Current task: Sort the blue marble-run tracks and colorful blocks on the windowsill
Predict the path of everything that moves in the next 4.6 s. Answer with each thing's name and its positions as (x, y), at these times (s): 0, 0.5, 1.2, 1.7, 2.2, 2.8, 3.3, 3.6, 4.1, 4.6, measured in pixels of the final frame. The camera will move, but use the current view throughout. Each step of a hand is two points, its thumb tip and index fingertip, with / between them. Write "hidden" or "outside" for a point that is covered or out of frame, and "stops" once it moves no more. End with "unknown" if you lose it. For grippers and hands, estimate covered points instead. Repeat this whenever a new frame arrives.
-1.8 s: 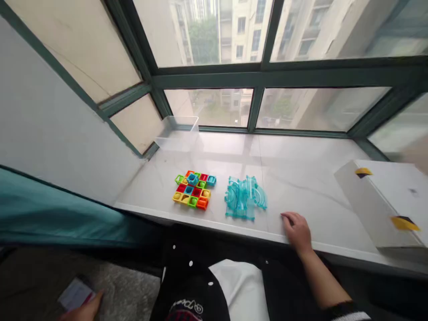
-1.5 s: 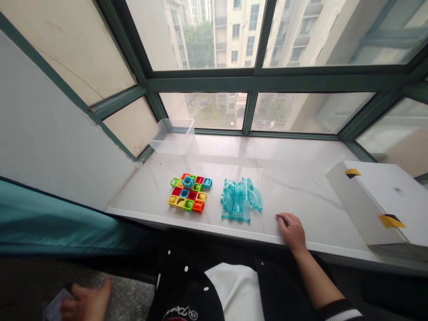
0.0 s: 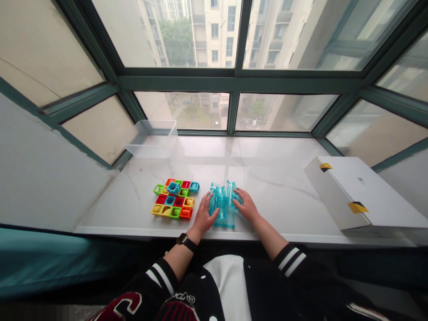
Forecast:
straight translucent blue track: (231, 192) (231, 192) (233, 194) (256, 191) (272, 195) (256, 185) (250, 184) stops
left hand: (217, 209)/(213, 194) (215, 210)/(212, 196) (214, 210)/(211, 196) (214, 209)/(211, 196) (213, 209)/(210, 196) (239, 206)/(238, 193) (257, 197)/(247, 187) (255, 196)/(244, 186) (255, 196)/(243, 186) (215, 199)/(214, 188)
right hand: (233, 200)/(232, 190) (232, 202)/(233, 197) (238, 198)/(239, 203) (258, 197)/(259, 201) (270, 205)/(270, 201) (255, 197)/(253, 193) (252, 196)/(247, 190) (255, 198)/(251, 191) (255, 198)/(251, 191) (259, 198)/(256, 194)

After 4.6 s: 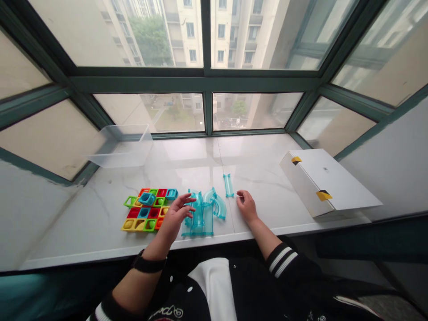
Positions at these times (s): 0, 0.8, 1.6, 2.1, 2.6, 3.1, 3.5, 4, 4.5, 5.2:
curved translucent blue track: (219, 204) (218, 205) (219, 206) (226, 198) (220, 207) (215, 209) (220, 203) (248, 182) stops
left hand: (191, 206)/(191, 195) (180, 232)/(181, 223) (196, 232)/(197, 222) (198, 231)/(199, 221) (197, 230)/(200, 222) (212, 228)/(214, 213) (219, 224)/(221, 208) (247, 201)/(244, 188) (252, 202)/(243, 188) (242, 197)/(244, 185)
right hand: (239, 198)/(237, 194) (222, 220)/(218, 213) (225, 216)/(224, 211) (237, 205)/(233, 204) (230, 213)/(226, 211) (221, 223)/(218, 215) (226, 218)/(224, 213) (250, 196)/(247, 194) (249, 194)/(245, 190) (250, 193)/(245, 191)

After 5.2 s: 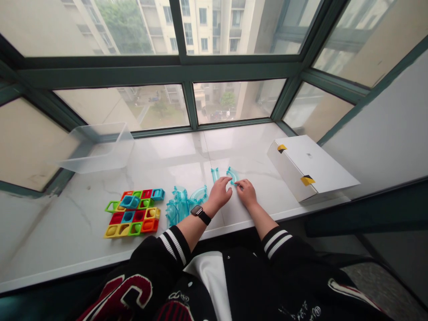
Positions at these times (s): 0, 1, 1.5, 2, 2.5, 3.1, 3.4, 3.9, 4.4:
left hand: (231, 190)/(233, 178) (219, 188)/(224, 184) (198, 190)/(200, 179) (144, 217)/(143, 207) (170, 223)/(171, 213) (181, 227)/(184, 216) (180, 226)/(185, 216) (181, 226)/(182, 212) (181, 225)/(185, 219)
right hand: (239, 186)/(234, 184) (238, 186)/(234, 184) (238, 186)/(234, 184) (238, 186)/(235, 184) (242, 189)/(240, 183) (191, 223)/(183, 215) (189, 223)/(183, 216) (189, 220)/(182, 214) (193, 214)/(188, 209)

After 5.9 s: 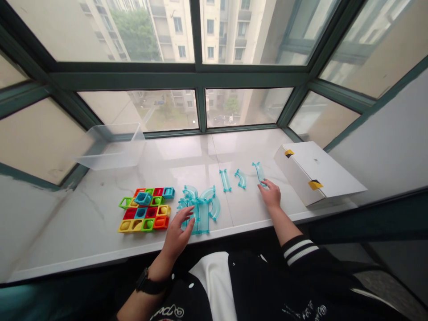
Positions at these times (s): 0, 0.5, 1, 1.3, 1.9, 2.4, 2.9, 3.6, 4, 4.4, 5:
left hand: (194, 218)/(195, 207) (195, 218)/(196, 209) (196, 219)/(197, 210) (195, 219)/(197, 209) (194, 218)/(196, 209) (194, 219)/(195, 209) (188, 217)/(186, 205) (196, 222)/(200, 213) (209, 234)/(214, 219) (206, 232)/(211, 220) (213, 223)/(215, 215)
right hand: (260, 184)/(260, 183) (257, 187)/(257, 185) (257, 186)/(258, 184) (257, 187)/(257, 184) (257, 186)/(257, 184) (257, 187)/(257, 183) (260, 186)/(261, 182) (221, 219)/(214, 213) (220, 224)/(217, 217) (225, 217)/(225, 216) (228, 216)/(225, 213)

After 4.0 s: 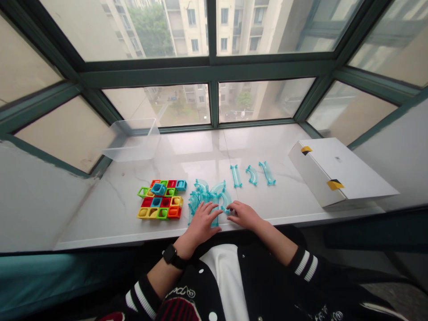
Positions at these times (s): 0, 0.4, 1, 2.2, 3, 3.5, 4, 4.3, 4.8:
curved translucent blue track: (226, 201) (226, 204) (230, 199) (253, 179) (252, 180) (252, 181) (252, 181) (253, 177) (252, 176)
left hand: (219, 226)/(224, 212) (216, 224)/(221, 213) (223, 216)/(225, 208) (257, 186)/(253, 178) (257, 188)/(252, 179) (256, 188)/(252, 179) (255, 190)/(251, 179) (254, 189)/(251, 178) (252, 186)/(247, 176)
right hand: (229, 218)/(227, 211) (234, 212)/(235, 211) (238, 211)/(235, 207) (258, 182)/(255, 180) stops

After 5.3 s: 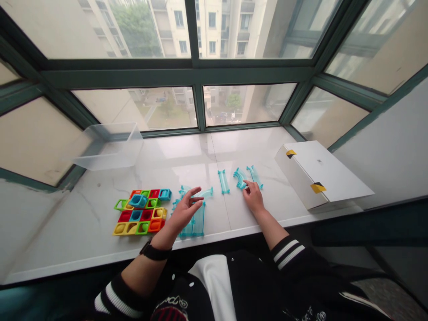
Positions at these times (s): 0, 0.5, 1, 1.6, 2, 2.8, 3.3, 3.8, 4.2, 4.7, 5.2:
straight translucent blue track: (199, 220) (199, 220) (199, 220) (199, 220) (199, 220) (199, 218) (204, 200) (220, 184) (223, 180) stops
left hand: (201, 200)/(201, 188) (168, 218)/(168, 208) (179, 223)/(180, 215) (176, 225)/(179, 220) (176, 225)/(179, 226) (174, 223)/(179, 214) (203, 207)/(203, 193) (227, 197)/(221, 182) (229, 200)/(225, 185) stops
right hand: (245, 189)/(243, 182) (236, 202)/(234, 198) (214, 219)/(211, 218) (217, 217)/(214, 216) (218, 216)/(214, 216) (207, 231)/(200, 226) (212, 218)/(206, 208) (230, 197)/(228, 196) (231, 190)/(229, 189) stops

